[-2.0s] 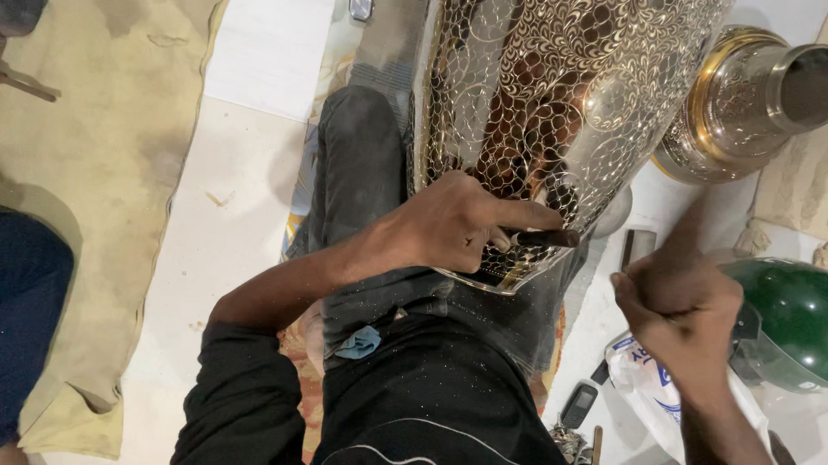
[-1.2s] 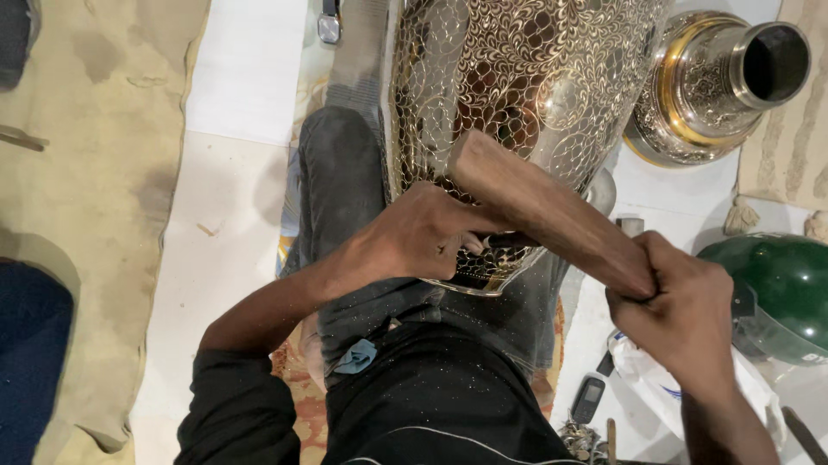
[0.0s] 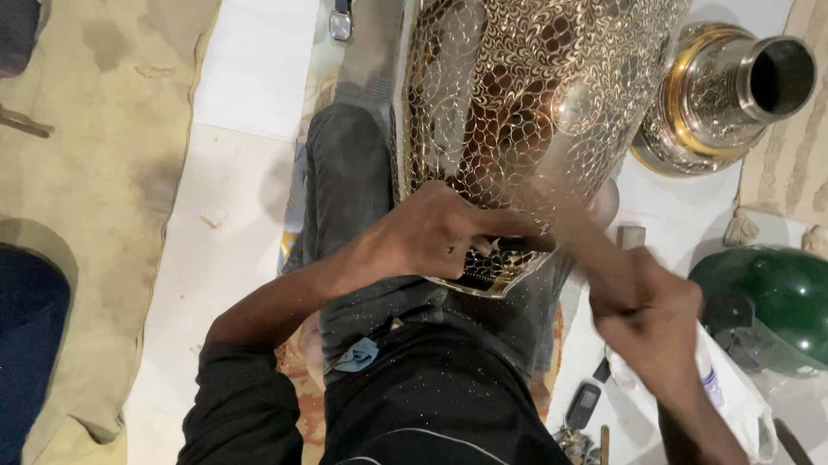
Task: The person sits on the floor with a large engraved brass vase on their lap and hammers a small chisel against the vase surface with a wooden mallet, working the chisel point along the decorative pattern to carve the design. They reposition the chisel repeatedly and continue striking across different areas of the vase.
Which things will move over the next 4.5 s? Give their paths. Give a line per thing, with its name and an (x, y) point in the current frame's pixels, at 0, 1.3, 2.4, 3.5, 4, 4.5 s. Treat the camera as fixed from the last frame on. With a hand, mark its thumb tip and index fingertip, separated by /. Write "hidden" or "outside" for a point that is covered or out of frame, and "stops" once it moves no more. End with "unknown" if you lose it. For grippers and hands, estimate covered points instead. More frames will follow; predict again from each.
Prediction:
wooden mallet: (576, 235) (724, 281) (576, 224) (626, 235) (725, 209) (581, 235)
left hand: (499, 257)/(532, 234) (468, 248)/(533, 228) (483, 230)/(541, 227) (483, 222)/(535, 226) (469, 228)/(533, 225) (460, 239)/(528, 228)
right hand: (603, 304)/(613, 278) (619, 281)/(651, 274) (618, 297)/(634, 278) (615, 289)/(638, 282) (611, 283)/(643, 311) (628, 306)/(636, 285)

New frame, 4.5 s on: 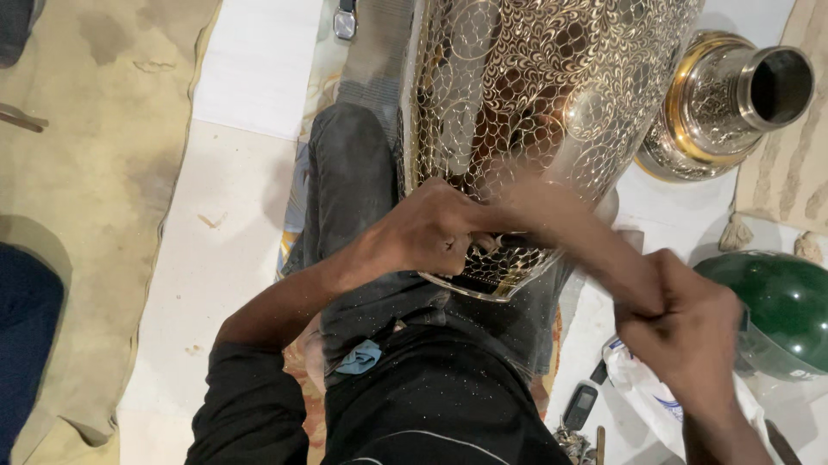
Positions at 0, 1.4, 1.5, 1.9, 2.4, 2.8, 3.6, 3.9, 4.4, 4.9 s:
wooden mallet: (582, 239) (632, 234) (629, 250) (617, 223) (738, 299) (557, 211) (566, 214) (629, 195) (597, 214) (634, 217)
small metal chisel: (515, 239) (521, 208) (527, 208) (510, 238) (505, 236) (504, 235) (520, 239) (542, 238) (538, 238) (552, 241)
left hand: (463, 242)/(533, 232) (479, 220)/(527, 183) (473, 218)/(533, 188) (469, 217)/(524, 228) (450, 233)/(516, 224) (462, 231)/(533, 223) (481, 224)/(539, 233) (488, 218)/(553, 224) (486, 226)/(563, 231) (506, 222)/(569, 235)
right hand: (628, 310)/(637, 289) (552, 299)/(564, 292) (542, 310)/(556, 301) (556, 298)/(579, 284) (610, 288)/(639, 289) (600, 293)/(623, 279) (607, 294)/(629, 279) (575, 290)/(596, 289) (607, 275)/(627, 269) (566, 287)/(585, 277)

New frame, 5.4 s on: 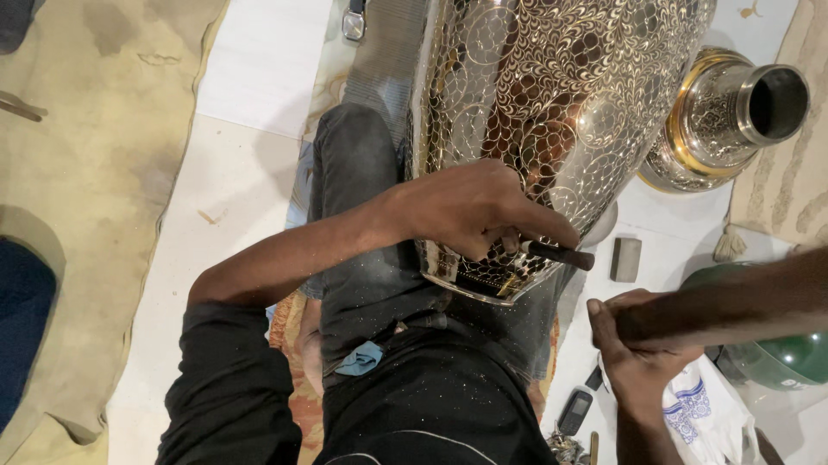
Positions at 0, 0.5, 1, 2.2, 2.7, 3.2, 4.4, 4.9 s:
wooden mallet: (731, 307) (725, 324) (639, 312) (622, 298) (621, 308) (619, 275) (699, 383) (618, 265)
small metal chisel: (556, 253) (557, 255) (558, 255) (556, 265) (556, 268) (553, 271) (548, 276) (571, 230)
left hand: (502, 227)/(578, 242) (510, 228)/(572, 241) (501, 235)/(582, 246) (500, 239)/(566, 251) (521, 251)/(578, 262) (516, 243)/(572, 263) (521, 251)/(567, 270) (509, 222)/(590, 215)
right hand: (603, 301)/(620, 308) (605, 305)/(621, 315) (590, 319)/(604, 323) (579, 322)/(592, 310) (570, 323)/(584, 320) (563, 319)/(580, 318) (572, 315)/(580, 330) (534, 322)/(552, 318)

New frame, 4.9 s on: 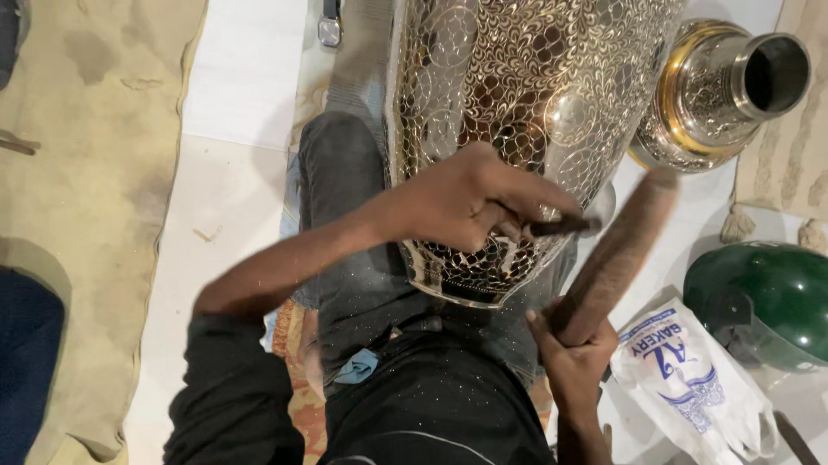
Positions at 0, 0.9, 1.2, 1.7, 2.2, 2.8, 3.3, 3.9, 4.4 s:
wooden mallet: (617, 256) (557, 183) (514, 177) (483, 177) (495, 151) (473, 217) (492, 149) (469, 219) (457, 213)
small metal chisel: (559, 227) (483, 219) (466, 221) (483, 239) (479, 232) (478, 232) (478, 233) hidden hidden
left hand: (497, 222)/(576, 211) (448, 232)/(484, 194) (446, 220)/(474, 203) (438, 238)/(477, 217) (431, 241)/(471, 222) (434, 232)/(467, 233) (427, 240)/(474, 212) (439, 230)/(471, 231) (429, 227)/(463, 231)
right hand: (535, 319)/(553, 313) (537, 280)/(564, 268) (546, 277)/(561, 237) (565, 276)/(568, 225) (606, 282)/(624, 254) (606, 290)/(613, 251) (605, 275)/(621, 248) (602, 282)/(608, 243) (590, 275)/(605, 245)

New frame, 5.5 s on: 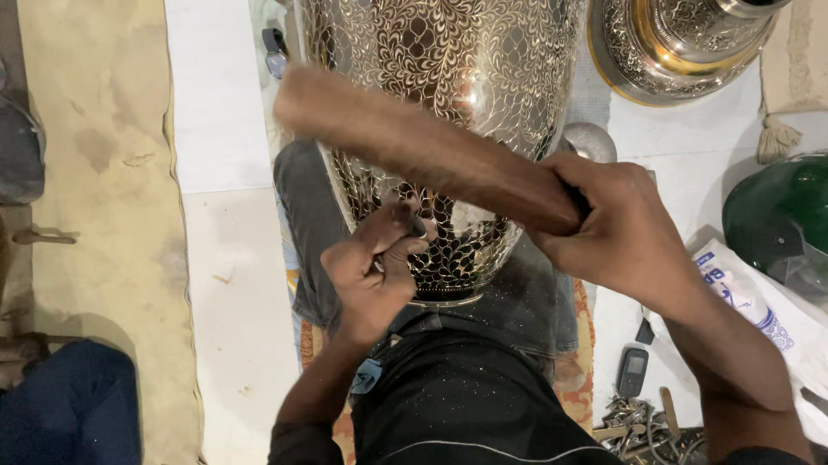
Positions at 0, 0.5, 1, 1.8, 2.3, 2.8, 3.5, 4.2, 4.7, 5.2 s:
wooden mallet: (430, 151) (404, 165) (415, 205) (437, 113) (500, 116) (427, 168) (421, 121) (406, 165) (404, 190) (657, 129)
small metal chisel: (415, 229) (440, 228) (442, 228) (445, 229) (449, 230) (439, 234) (441, 228) (440, 223) (433, 222) (425, 222)
left hand: (407, 222)/(413, 209) (409, 231)/(431, 208) (398, 250)/(432, 238) (399, 248)/(433, 214) (395, 250)/(432, 217) (398, 254)/(426, 224) (397, 238)/(430, 214) (407, 225)/(431, 203) (396, 246)/(429, 216) (423, 241)/(436, 204)
right hand: (538, 232)/(531, 194) (537, 230)/(523, 181) (568, 265)/(569, 226) (562, 237)/(584, 207) (566, 239)/(570, 207) (570, 247)/(571, 209) (558, 235)/(579, 203) (564, 220)/(564, 182) (563, 232)/(555, 197) (556, 215)/(572, 208)

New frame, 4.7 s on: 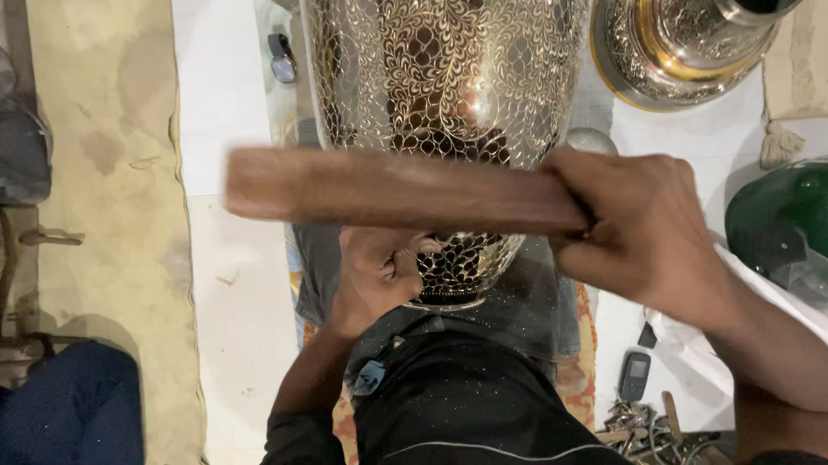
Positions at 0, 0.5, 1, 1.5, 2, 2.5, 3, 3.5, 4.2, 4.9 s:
wooden mallet: (408, 192) (659, 132) (607, 212) (593, 186) (649, 160) (608, 171) (564, 181) (561, 176) (584, 160) (666, 152)
small metal chisel: (436, 224) (428, 224) (503, 238) (518, 226) (523, 225) (522, 223) stops
left hand: (399, 247)/(432, 218) (426, 242)/(439, 206) (451, 241)/(504, 225) (452, 236)/(524, 214) (463, 232)/(531, 212) (458, 231)/(529, 214) (463, 228)/(527, 205) (459, 230)/(522, 206) (468, 230)/(525, 209) (466, 226)/(531, 201)
right hand: (565, 235)/(558, 200) (559, 217)/(574, 210) (559, 278)/(576, 268) (628, 258)/(654, 254) (591, 246)/(638, 273) (602, 256)/(620, 247) (610, 255)/(619, 240) (608, 246)/(614, 224) (625, 242)/(634, 233) (613, 238)/(657, 259)

